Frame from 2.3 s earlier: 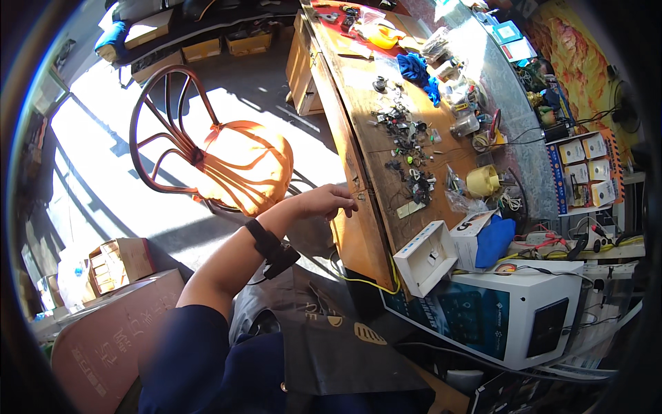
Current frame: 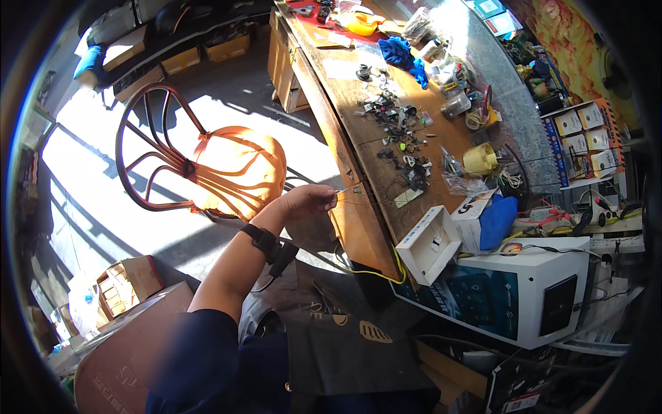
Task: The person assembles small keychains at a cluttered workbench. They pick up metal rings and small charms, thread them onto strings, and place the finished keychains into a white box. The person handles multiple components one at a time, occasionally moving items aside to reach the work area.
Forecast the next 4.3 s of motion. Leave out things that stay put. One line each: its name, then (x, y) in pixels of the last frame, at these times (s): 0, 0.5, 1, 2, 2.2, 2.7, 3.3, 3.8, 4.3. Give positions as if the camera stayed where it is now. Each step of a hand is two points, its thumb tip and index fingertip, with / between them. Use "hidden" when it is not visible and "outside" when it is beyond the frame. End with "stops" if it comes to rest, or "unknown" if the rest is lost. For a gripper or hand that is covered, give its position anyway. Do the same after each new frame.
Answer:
long thin black wire: (357, 201) (407, 193) (474, 214) (378, 279) (373, 321) (356, 257) (300, 104) (292, 73) (405, 151)
left hand: (334, 190)/(333, 202) (319, 194)/(319, 201) (313, 191)/(310, 202) (277, 168)/(273, 170) (275, 242)/(264, 245) (285, 106)/(288, 112) (290, 129)/(287, 134) (293, 78)/(302, 83) (411, 153)/(405, 167)

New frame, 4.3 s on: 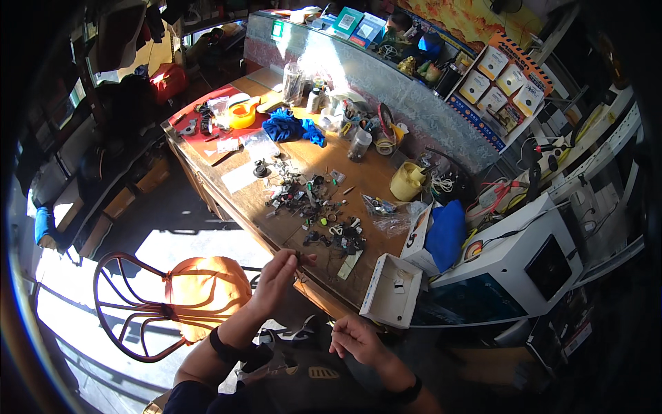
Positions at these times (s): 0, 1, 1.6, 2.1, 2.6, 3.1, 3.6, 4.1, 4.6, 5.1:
long thin black wire: (301, 260) (390, 279) (378, 261) (380, 265) (377, 268) (374, 274) (375, 270) (375, 271) (375, 278) (373, 285)
left hand: (302, 265)/(307, 275) (392, 268)/(393, 282) (380, 257)/(377, 269) (382, 260)/(375, 271) (379, 264)/(375, 274) (374, 270)/(370, 280) (379, 269)/(374, 270) (378, 271)/(376, 268) (377, 273)/(373, 281) (361, 258)/(360, 261)
right hand: (352, 324)/(350, 323) (387, 283)/(381, 276) (374, 270)/(372, 269) (374, 272)/(375, 270) (372, 274)/(373, 274) (368, 281)/(368, 279) (371, 278)/(370, 274) (369, 280)/(367, 272) (371, 280)/(367, 278) (372, 287)/(370, 290)

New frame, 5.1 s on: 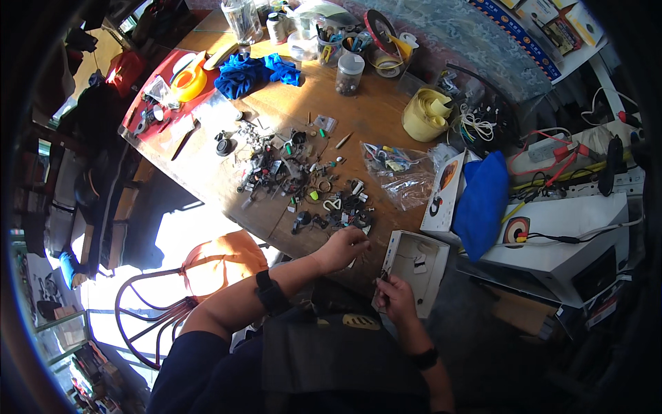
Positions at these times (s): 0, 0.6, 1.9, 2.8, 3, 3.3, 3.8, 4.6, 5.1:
long thin black wire: (383, 279) (421, 264) stops
left hand: (366, 245)/(366, 245) (335, 222)/(336, 220) (272, 148)/(276, 138) (305, 228)/(312, 222) (307, 204)/(308, 201) (278, 187)/(280, 192) (253, 193)/(256, 182) (283, 237)/(298, 216) (250, 183)/(248, 167)
right hand: (383, 279)/(381, 283) (419, 269)/(425, 262) (360, 271)/(379, 251) (355, 271)/(376, 250) (357, 269)/(375, 250) (358, 245)/(364, 230) (349, 235)/(352, 224) (355, 236)/(357, 224) (363, 261)/(372, 243)

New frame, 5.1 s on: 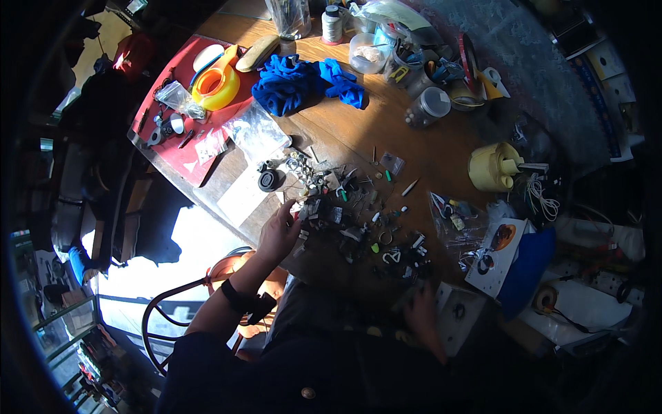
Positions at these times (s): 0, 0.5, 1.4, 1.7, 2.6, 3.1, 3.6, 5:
small clear bag with pale contents: (334, 181) (334, 181) (334, 181) (334, 181) (334, 181) (334, 181) (337, 213) (407, 286)
left hand: (301, 224)/(297, 203) (321, 232)/(325, 210) (260, 164)/(252, 143) (278, 139)/(288, 142) (484, 140)/(481, 142) (344, 242)/(351, 227) (331, 218)/(339, 216) (390, 164)/(397, 155)
right hand: (408, 303)/(417, 286) (404, 304)/(413, 288) (404, 304)/(416, 288) (401, 307)/(407, 293) (395, 302)/(406, 290) (397, 304)/(410, 288) (398, 303)/(411, 286) (412, 289)/(409, 287)

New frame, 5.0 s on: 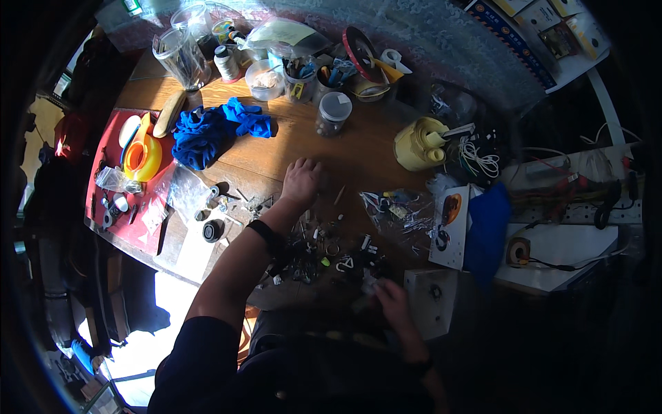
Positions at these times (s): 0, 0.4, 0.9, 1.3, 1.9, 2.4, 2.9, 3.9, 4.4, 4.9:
small clear bag with pale contents: (370, 286) (367, 281) (358, 299) (363, 292) (489, 161) (483, 122) hidden hidden hidden hidden
small clear zip bag with dark parts: hidden (337, 233) (354, 312) (363, 305) (488, 164) (481, 123) hidden hidden hidden hidden
left hand: (316, 179)/(320, 168) (335, 236)/(336, 230) (358, 301)/(360, 284) (346, 298)/(346, 291) (266, 273)/(264, 272) (269, 274)/(267, 276) (273, 281)/(271, 280) (301, 268)/(300, 252) (276, 252)/(282, 247) (266, 268)/(269, 258)
right hand: (376, 288)/(372, 287) (375, 283)/(369, 283) (360, 302)/(354, 302) (376, 290)/(371, 289) (496, 168)/(491, 166) (488, 123)/(485, 120) (489, 116)/(485, 117) (384, 292)/(379, 289) (383, 295)/(379, 293) (377, 294)/(372, 290)

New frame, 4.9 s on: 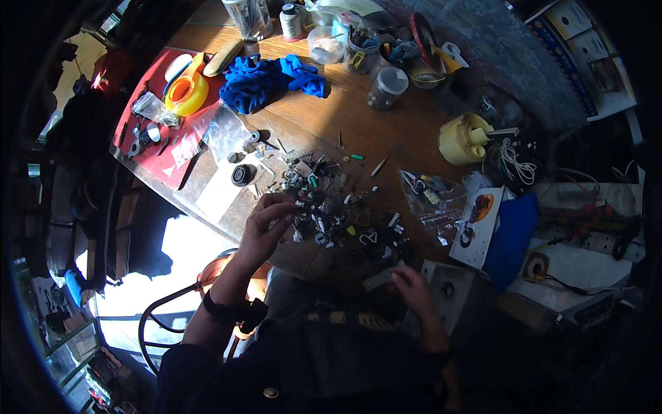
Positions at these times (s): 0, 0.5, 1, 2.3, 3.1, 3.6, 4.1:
black plastic loop frame: (300, 210) (284, 203) (340, 231) hidden hidden hidden hidden
tangled thin dark wire: hidden hidden hidden (320, 210) (386, 209) (345, 194) (366, 214)
left hand: (291, 218)/(297, 209) (265, 197)/(275, 195) (322, 229)/(336, 217) (312, 224)/(314, 214) (389, 191)/(391, 203) (218, 123)/(242, 142) (258, 170)/(253, 148)
right hand: (393, 276)/(389, 271) (405, 280)/(403, 276) (408, 260)/(422, 225) (457, 204)/(456, 194) (374, 224)/(372, 207) (466, 236)/(459, 230) (497, 252)/(482, 251)

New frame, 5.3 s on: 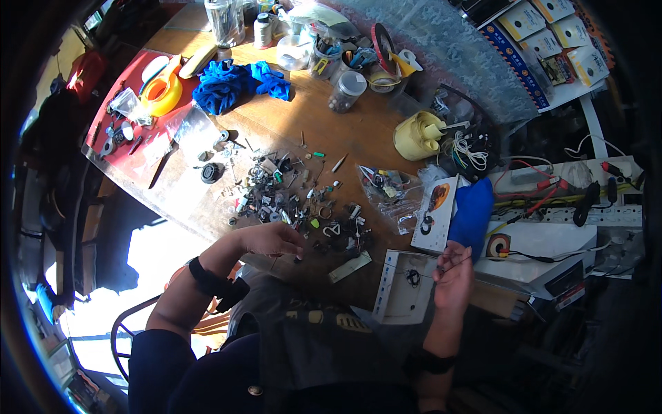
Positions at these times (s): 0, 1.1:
left hand: (302, 252)/(302, 256) (365, 247)/(371, 252)
right hand: (471, 250)/(451, 244) (381, 244)/(372, 240)

